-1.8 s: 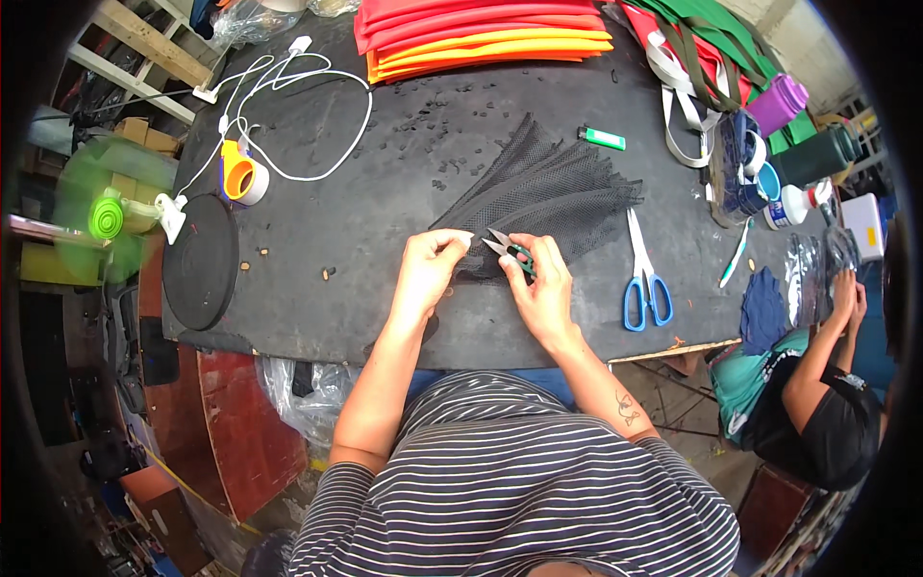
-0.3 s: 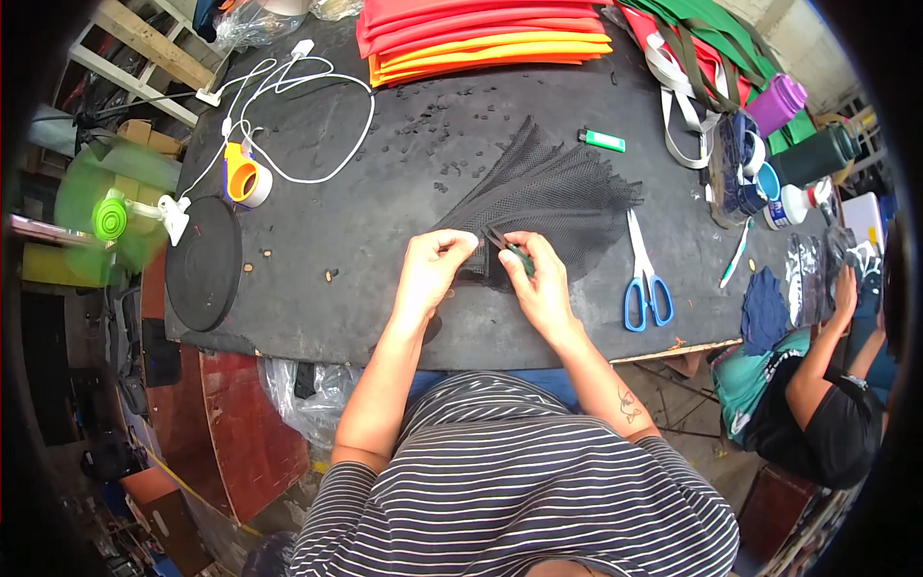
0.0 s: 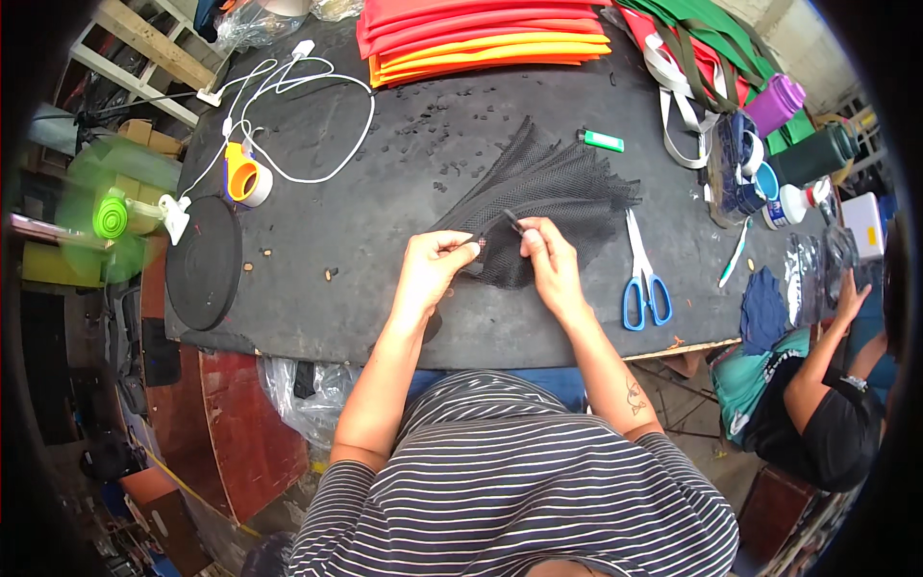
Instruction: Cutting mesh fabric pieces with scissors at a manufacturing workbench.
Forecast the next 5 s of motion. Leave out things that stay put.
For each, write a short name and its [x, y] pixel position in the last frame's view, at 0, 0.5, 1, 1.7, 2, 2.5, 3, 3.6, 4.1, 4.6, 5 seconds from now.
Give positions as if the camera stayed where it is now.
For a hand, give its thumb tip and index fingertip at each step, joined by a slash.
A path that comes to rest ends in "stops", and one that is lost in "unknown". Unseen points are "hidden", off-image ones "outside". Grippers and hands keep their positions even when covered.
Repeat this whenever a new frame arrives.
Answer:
small green thread snips: [518, 225] [511, 246] [510, 245] [516, 241] [518, 243] [511, 247] [515, 241] [530, 235] [532, 210] [515, 240] [516, 229]
right hand: [524, 238]/[521, 229] [506, 256]/[516, 235] [502, 253]/[512, 236] [509, 249]/[514, 230] [509, 244]/[515, 232] [508, 253]/[513, 237] [494, 242]/[496, 233] [518, 241]/[520, 227] [525, 211]/[523, 214] [523, 254]/[515, 230] [522, 240]/[517, 225]

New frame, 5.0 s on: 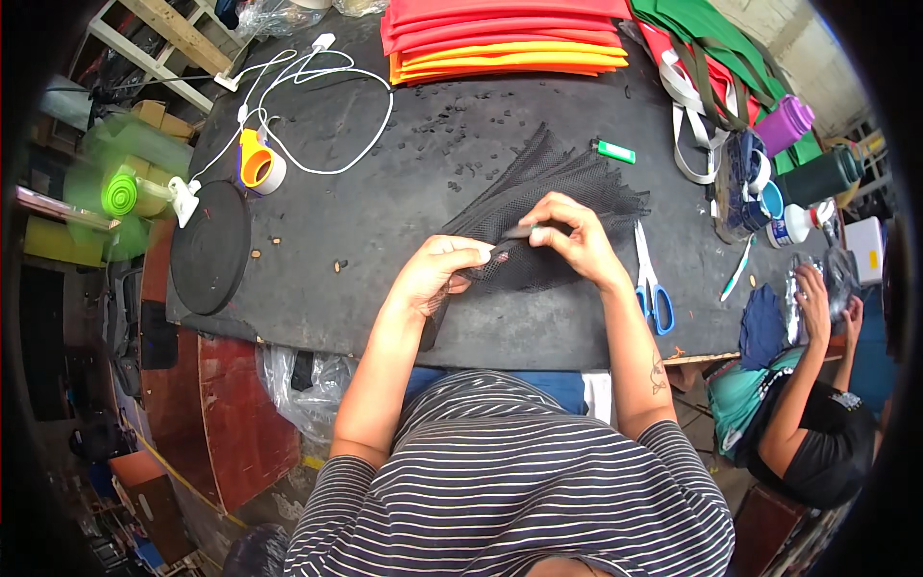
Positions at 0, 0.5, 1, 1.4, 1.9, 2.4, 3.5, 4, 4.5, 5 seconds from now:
small green thread snips: [528, 231] [542, 246] [547, 250] [549, 228] [515, 242] [533, 237] [527, 239] [537, 244] [576, 191] [521, 234]
left hand: [484, 255]/[496, 256] [494, 267]/[491, 260] [505, 279]/[499, 290] [490, 243]/[480, 247] [494, 237]/[476, 250] [482, 238]/[472, 245] [496, 244]/[482, 253] [480, 238]/[468, 247] stops
right hand: [534, 243]/[529, 227] [522, 254]/[526, 242] [529, 260]/[529, 248] [530, 230]/[532, 223] [517, 251]/[519, 236] [523, 246]/[519, 234] [513, 239]/[518, 230] [520, 244]/[522, 236] [553, 205]/[556, 211] [527, 248]/[525, 227]

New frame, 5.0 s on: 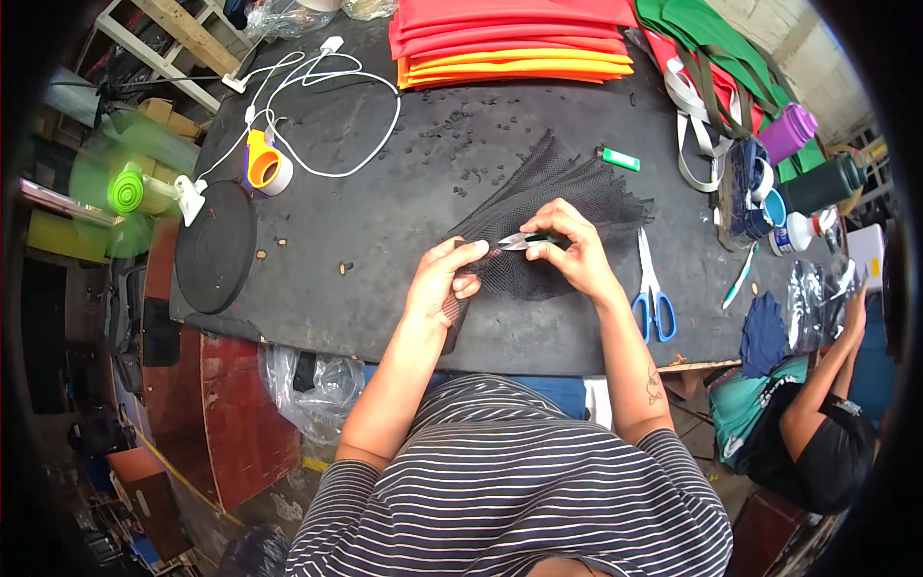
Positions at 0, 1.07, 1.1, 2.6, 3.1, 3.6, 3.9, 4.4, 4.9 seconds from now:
black mesh fabric piece: [505, 267] [523, 253] [523, 252] [505, 252] [509, 261] [512, 257] [518, 256] [517, 259] [513, 264]
small green thread snips: [526, 239] hidden hidden [679, 231] stops
green lighter: [619, 159] [619, 159] [619, 159] [553, 229] [528, 215] [573, 217] [584, 207] [560, 253] [544, 234]
left hand: [480, 245]/[471, 252] [466, 232]/[477, 239] [465, 232]/[476, 239] [477, 232]/[483, 242] [492, 241]/[494, 247] [472, 240]/[480, 245] [484, 255]/[483, 243] [503, 284]/[514, 276] [494, 258]/[496, 257]
right hand: [531, 253]/[530, 232] [665, 197]/[678, 191] [666, 185]/[679, 178] [524, 234]/[538, 209] [502, 230]/[507, 202] [562, 235]/[564, 203] [569, 221]/[575, 191] [541, 261]/[549, 238] [526, 247]/[520, 219]

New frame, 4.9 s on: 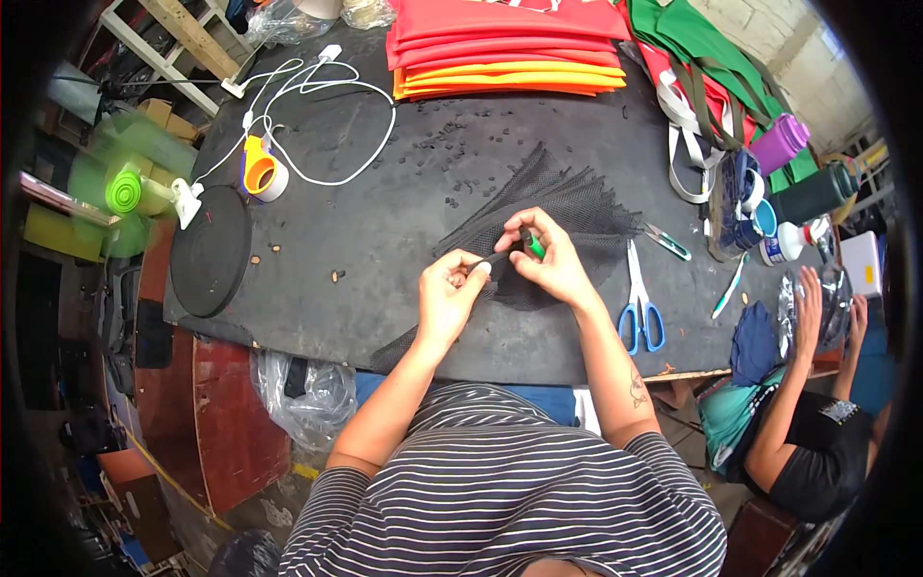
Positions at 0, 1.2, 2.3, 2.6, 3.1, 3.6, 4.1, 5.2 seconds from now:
black mesh fabric piece: [503, 274] [508, 273] [491, 268] [493, 272] [507, 271] [507, 272] [522, 274] [506, 275]
green lighter: [534, 245] [535, 269] [524, 265] [528, 264] [677, 276] [680, 284] stops
blue-handled scissors: [637, 300] [637, 300] [637, 300] [637, 300] [637, 300] [640, 301] [670, 321] [685, 207]
left hand: [485, 268]/[487, 268] [493, 299]/[503, 286] [484, 256]/[480, 266] [482, 257]/[475, 267] [465, 282]/[474, 256] [457, 268]/[460, 258] [499, 271]/[505, 252] [472, 276]/[476, 282]
right hand: [517, 257]/[511, 230] [531, 279]/[537, 256] [510, 261]/[525, 248] [508, 260]/[528, 249] [670, 274]/[689, 266] [625, 342]/[649, 329] [649, 348]/[655, 322] [651, 214]/[670, 216]

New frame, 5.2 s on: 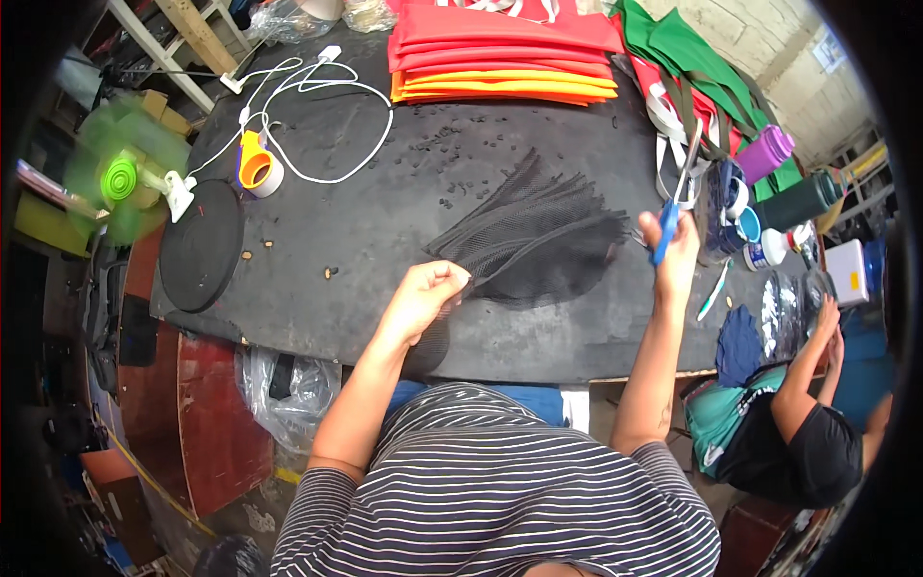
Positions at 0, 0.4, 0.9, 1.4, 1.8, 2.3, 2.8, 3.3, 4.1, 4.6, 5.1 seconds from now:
black mesh fabric piece: [499, 274] [492, 273] [483, 283] [484, 286] [481, 285] [486, 304] [473, 281] [472, 283] [609, 306] [465, 279] [451, 289]
blue-handled scissors: [674, 206] [534, 347] [522, 335] [518, 330] [531, 319] [556, 270] [512, 318] [514, 320] [787, 243] [542, 310] [504, 330]
left hand: [466, 275]/[470, 281] [470, 283]/[470, 274] [464, 269]/[474, 278] [468, 275]/[479, 284] [460, 267]/[474, 281] [497, 271]/[495, 267] [470, 254]/[472, 257] [469, 256]/[471, 259] [487, 345]/[491, 345] [453, 268]/[458, 272] [449, 269]/[456, 270]
right hand: [640, 217]/[658, 220] [538, 383]/[532, 372] [518, 362]/[516, 361] [512, 353]/[512, 354] [520, 344]/[521, 344] [508, 309]/[526, 285] [503, 360]/[508, 336] [502, 351]/[515, 344] [742, 253]/[752, 229] [540, 343]/[538, 336] [506, 351]/[503, 358]

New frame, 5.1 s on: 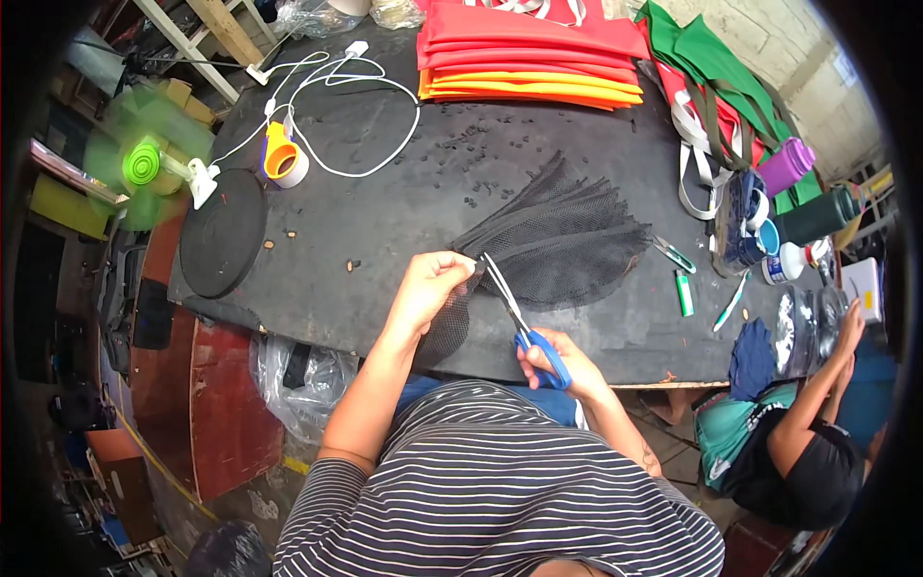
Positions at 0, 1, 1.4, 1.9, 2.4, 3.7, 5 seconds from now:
right hand: [524, 351]/[520, 358] [515, 348]/[523, 356] [513, 357]/[518, 358] [516, 351]/[519, 355] [515, 350]/[529, 350] [540, 371]/[532, 371] [508, 354]/[515, 356]

